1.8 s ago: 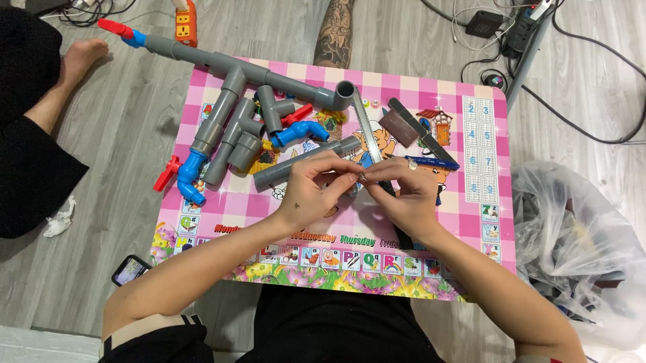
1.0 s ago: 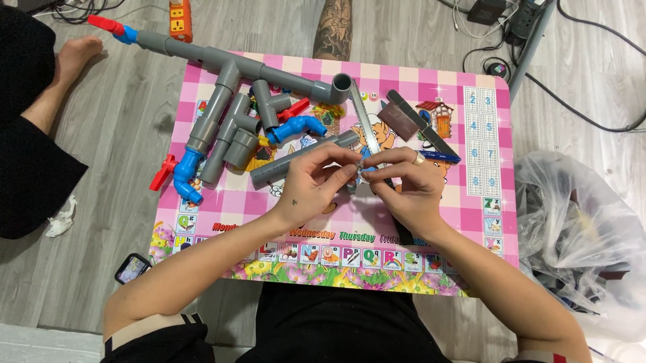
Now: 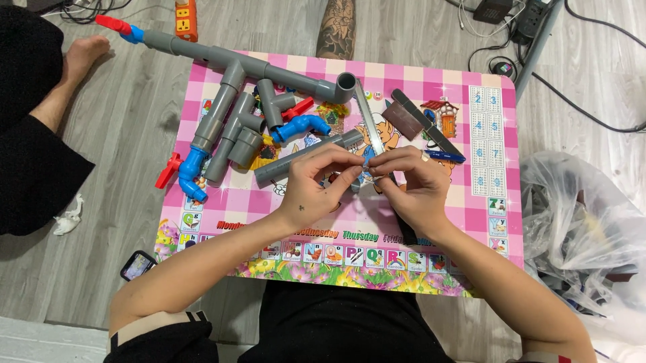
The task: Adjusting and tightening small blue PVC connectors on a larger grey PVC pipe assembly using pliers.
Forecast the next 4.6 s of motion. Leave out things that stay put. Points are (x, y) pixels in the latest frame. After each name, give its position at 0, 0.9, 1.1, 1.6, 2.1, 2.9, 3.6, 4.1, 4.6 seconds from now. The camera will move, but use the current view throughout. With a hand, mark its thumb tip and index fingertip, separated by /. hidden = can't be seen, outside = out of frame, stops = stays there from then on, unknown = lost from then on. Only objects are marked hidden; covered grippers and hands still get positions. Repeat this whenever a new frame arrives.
right hand: (374, 173)/(372, 173) (375, 168)/(378, 171) (375, 170)/(379, 174) (371, 174)/(376, 183) (371, 171)/(377, 165) (370, 174)/(375, 164) (369, 171)/(371, 167) (369, 172)/(375, 163) (368, 167)/(372, 153)

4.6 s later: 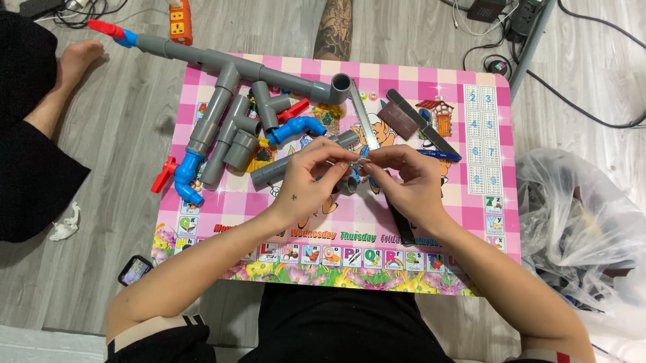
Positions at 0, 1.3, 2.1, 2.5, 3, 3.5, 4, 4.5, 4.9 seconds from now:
left hand: (343, 162)/(356, 159) (341, 152)/(347, 151) (353, 163)/(356, 163) (361, 177)/(356, 179) (348, 158)/(349, 165) (349, 160)/(352, 170) (358, 170)/(363, 174) (355, 163)/(351, 172) (357, 170)/(349, 170)
right hand: (364, 167)/(368, 153) (366, 168)/(364, 164) (365, 167)/(366, 168) (369, 166)/(368, 169) (371, 160)/(361, 167) (369, 162)/(361, 170) (367, 164)/(361, 166) (374, 163)/(363, 169) (374, 168)/(367, 173)

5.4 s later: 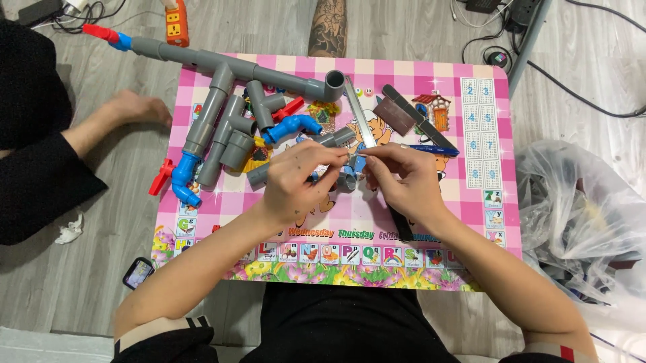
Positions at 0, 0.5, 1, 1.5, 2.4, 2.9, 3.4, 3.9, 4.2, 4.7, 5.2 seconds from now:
small thin metal wire spring: (354, 154) (347, 158) (343, 160) (342, 160) (355, 171) (359, 166) (357, 155) (359, 162) (359, 167) (360, 172) (354, 157)
left hand: (340, 156)/(344, 162) (330, 151)/(330, 152) (330, 154)/(327, 141) (331, 149)/(329, 141) (354, 185)/(354, 161) (346, 177)/(347, 163) (340, 152)/(345, 156) (343, 170)/(346, 161) (346, 175)/(348, 163) (355, 173)/(353, 156) (341, 156)/(348, 156)
right hand: (371, 158)/(362, 155) (365, 167)/(358, 167) (355, 175)/(349, 172) (350, 178)/(344, 178) (358, 165)/(359, 164) (378, 150)/(384, 157) (381, 153)/(386, 161) (387, 149)/(392, 158) (387, 148)/(390, 158) (378, 155)/(380, 161) (367, 163)/(361, 161)

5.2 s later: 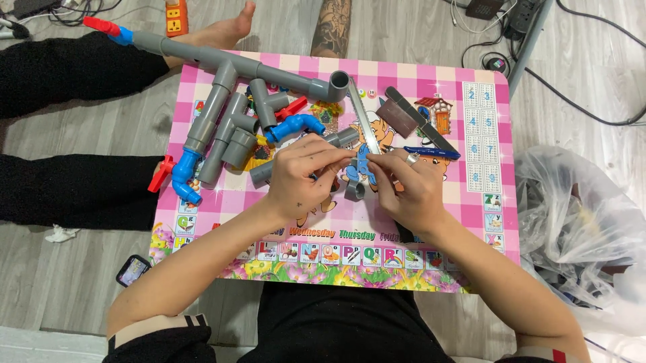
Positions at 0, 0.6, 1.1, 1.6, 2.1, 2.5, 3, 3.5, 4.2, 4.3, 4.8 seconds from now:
small thin metal wire spring: (360, 156) (362, 157) (359, 164) (342, 153) (348, 151) (354, 153) stops
blue-handled pliers: (419, 155) (419, 155) (419, 155) (419, 155) (405, 166) (394, 168) (385, 175) (384, 171) stops
left hand: (348, 155)/(355, 155) (347, 156)/(354, 154) (348, 154)/(355, 154) (337, 154)/(338, 147) (342, 154)/(346, 146) (351, 163)/(354, 149) stops
right hand: (373, 163)/(367, 161) (376, 160)/(373, 156) (370, 172)/(369, 176) (400, 160)/(398, 143) (404, 179)/(405, 153) (391, 167)/(395, 145) (383, 161)/(370, 146) (381, 158)/(368, 148) (381, 162)/(369, 153) (381, 161)/(370, 153) (389, 156)/(377, 152)

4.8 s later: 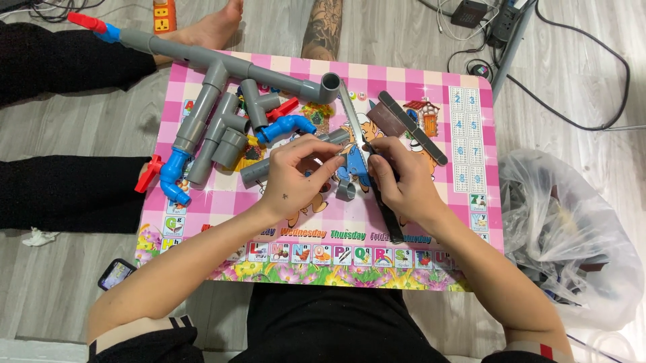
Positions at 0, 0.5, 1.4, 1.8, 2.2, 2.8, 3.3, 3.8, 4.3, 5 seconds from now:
right hand: (378, 154)/(366, 151) (368, 158)/(357, 151) (372, 159)/(363, 149) (366, 160)/(357, 150) (366, 161)/(359, 152) (367, 164)/(360, 155) (368, 158)/(365, 147) (366, 160)/(357, 149) (362, 163)/(353, 150) (363, 162)/(352, 153)

